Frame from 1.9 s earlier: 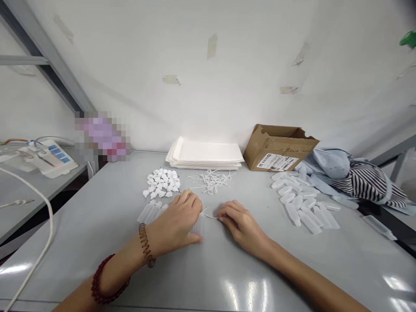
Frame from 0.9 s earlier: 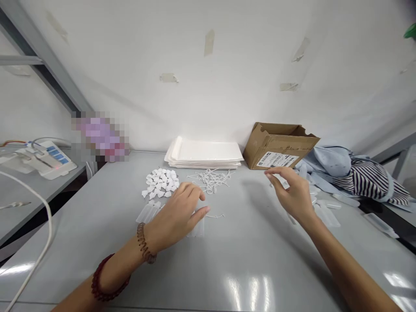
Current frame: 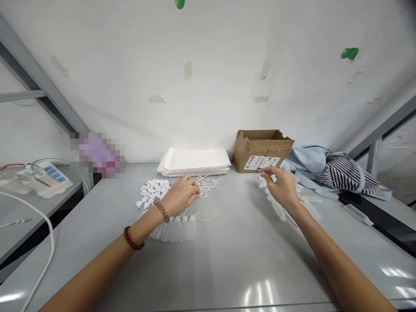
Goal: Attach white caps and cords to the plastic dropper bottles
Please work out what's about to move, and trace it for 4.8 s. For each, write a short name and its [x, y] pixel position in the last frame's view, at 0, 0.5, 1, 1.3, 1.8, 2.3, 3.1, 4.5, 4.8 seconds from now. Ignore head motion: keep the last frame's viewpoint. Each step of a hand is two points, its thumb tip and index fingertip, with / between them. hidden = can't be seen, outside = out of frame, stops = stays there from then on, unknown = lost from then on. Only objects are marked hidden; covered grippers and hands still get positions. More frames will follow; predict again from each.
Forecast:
translucent plastic dropper bottle: hidden hidden hidden hidden hidden [233, 197] [218, 217] stops
white cord with ring: [199, 185] [190, 177] [184, 180] [192, 190] [192, 190] [202, 195] [214, 214] [231, 205] [231, 210]
left hand: [202, 195]/[201, 199] [176, 166]/[179, 166] [182, 176]/[184, 177] [188, 178]/[191, 182] [190, 180]/[193, 183] [202, 193]/[205, 197] [214, 213]/[217, 216] [223, 233]/[223, 203] [219, 230]/[220, 209]
right hand: [264, 173]/[259, 174] [261, 175]/[258, 176] [272, 175]/[271, 176] [267, 183]/[263, 183] [271, 190]/[258, 189] [234, 198]/[229, 193] [218, 220]/[215, 212] [222, 213]/[214, 206] [220, 216]/[211, 212]

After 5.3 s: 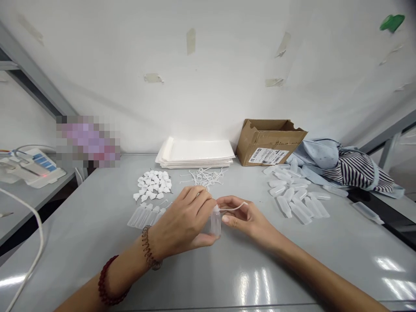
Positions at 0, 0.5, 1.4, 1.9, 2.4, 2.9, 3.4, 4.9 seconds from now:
translucent plastic dropper bottle: [216, 222] [203, 226] [198, 228] [198, 227] [198, 226] [201, 224] stops
white cord with ring: [232, 209] [214, 214] [210, 216] [211, 215] [210, 213] [210, 212] stops
left hand: [218, 229]/[215, 213] [205, 236]/[201, 217] [203, 239]/[196, 220] [203, 236]/[196, 217] [203, 234]/[197, 215] [203, 236]/[198, 215] [204, 236]/[200, 216] [203, 195]/[202, 196]
right hand: [222, 219]/[215, 206] [219, 214]/[222, 212] [223, 215]/[220, 215] [224, 215]/[220, 216] [223, 214]/[219, 216] [224, 213]/[219, 214] [226, 206]/[223, 206] [277, 187]/[276, 190]

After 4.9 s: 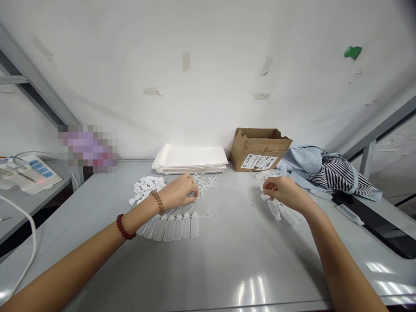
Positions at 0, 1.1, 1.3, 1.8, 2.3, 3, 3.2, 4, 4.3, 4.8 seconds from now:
translucent plastic dropper bottle: hidden [275, 211] [267, 205] [214, 210] [215, 212] [215, 221] [218, 217] [214, 239] [213, 230] [214, 224]
white cord with ring: [197, 190] [181, 167] [174, 178] [204, 210] [203, 215] [199, 234] [205, 219] [206, 228] [208, 222] [221, 202]
left hand: [197, 199]/[196, 200] [181, 158]/[181, 161] [177, 166]/[178, 171] [206, 213]/[207, 208] [205, 217]/[208, 215] [208, 213]/[208, 222] [204, 212]/[211, 203] [207, 238]/[217, 229] [201, 221]/[217, 219] [216, 235]/[216, 209]
right hand: [266, 191]/[266, 194] [273, 205]/[278, 209] [270, 205]/[272, 209] [215, 218]/[213, 206] [218, 209]/[213, 209] [216, 205]/[211, 232] [219, 200]/[212, 223] [215, 223]/[206, 244] [213, 224]/[203, 226] [213, 218]/[212, 216]

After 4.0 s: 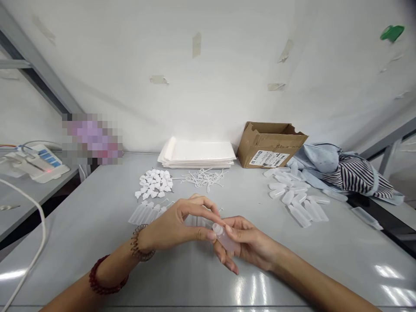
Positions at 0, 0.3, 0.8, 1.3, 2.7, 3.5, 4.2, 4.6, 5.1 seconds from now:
translucent plastic dropper bottle: [224, 238] [223, 229] [224, 221] [228, 226] [212, 223] [211, 222] [209, 221] [209, 221] [212, 224]
white cord with ring: [215, 226] [217, 220] [231, 200] [238, 207] [225, 210] [215, 211] [214, 210] [213, 210] [221, 211]
left hand: [217, 237]/[227, 228] [209, 219]/[226, 217] [225, 233]/[226, 207] [220, 224]/[226, 209] [212, 234]/[214, 213] [210, 233]/[211, 215] [211, 233]/[211, 212] [212, 239]/[212, 210] [188, 183]/[189, 182]
right hand: [225, 222]/[215, 243] [223, 223]/[212, 224] [222, 216]/[221, 213] [227, 215]/[222, 215] [217, 213]/[222, 207] [220, 213]/[215, 217] [218, 212]/[214, 214] [218, 213]/[214, 214] [255, 180]/[254, 181]

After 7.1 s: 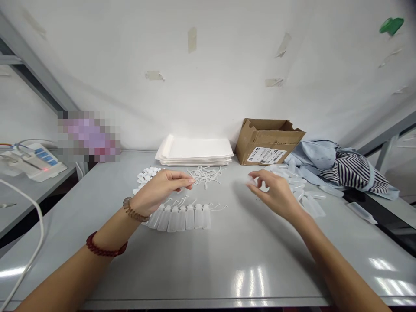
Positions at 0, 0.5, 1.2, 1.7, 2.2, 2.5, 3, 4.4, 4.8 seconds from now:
translucent plastic dropper bottle: [252, 182] [227, 194] [219, 208] [218, 210] [221, 211] [214, 210] [212, 214] [212, 219] [212, 219]
white cord with ring: [196, 183] [217, 201] [213, 206] [211, 206] [223, 197] [224, 195] [224, 203] [218, 207] [218, 208]
left hand: [195, 180]/[195, 185] [213, 203]/[211, 214] [213, 204]/[209, 217] [212, 203]/[208, 224] [222, 223]/[223, 194] [213, 216]/[218, 195] [213, 223]/[219, 202] [217, 229]/[217, 209] [217, 229]/[216, 209]
right hand: [250, 184]/[248, 178] [235, 190]/[228, 189] [223, 209]/[219, 200] [222, 210]/[213, 200] [225, 210]/[216, 201] [221, 207]/[214, 203] [226, 203]/[224, 207] [225, 209]/[214, 208] [224, 209]/[213, 211]

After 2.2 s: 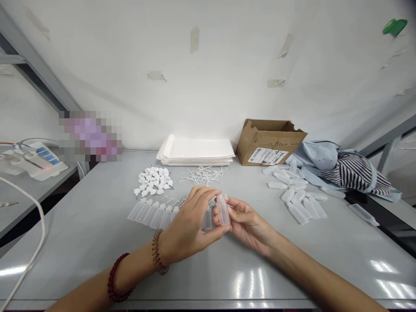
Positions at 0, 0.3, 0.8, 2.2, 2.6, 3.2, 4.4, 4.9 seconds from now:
translucent plastic dropper bottle: [223, 211] [216, 211] [214, 215] [214, 220] stops
translucent plastic dropper bottle: hidden hidden hidden hidden hidden hidden [268, 179] [225, 191]
white cord with ring: [225, 198] [226, 196] [226, 204] [219, 207] [219, 208] [221, 207] [227, 208] [227, 208]
left hand: [224, 224]/[225, 195] [215, 216]/[220, 196] [214, 223]/[220, 203] [218, 230]/[219, 209] [218, 229]/[217, 210] [224, 239]/[219, 209] [196, 183]/[195, 187] [204, 189]/[205, 195]
right hand: [226, 210]/[218, 202] [223, 208]/[216, 204] [227, 204]/[226, 208] [227, 209]/[215, 209] [226, 210]/[214, 211] [227, 207]/[217, 207] [273, 181]/[262, 176] [234, 199]/[236, 201]

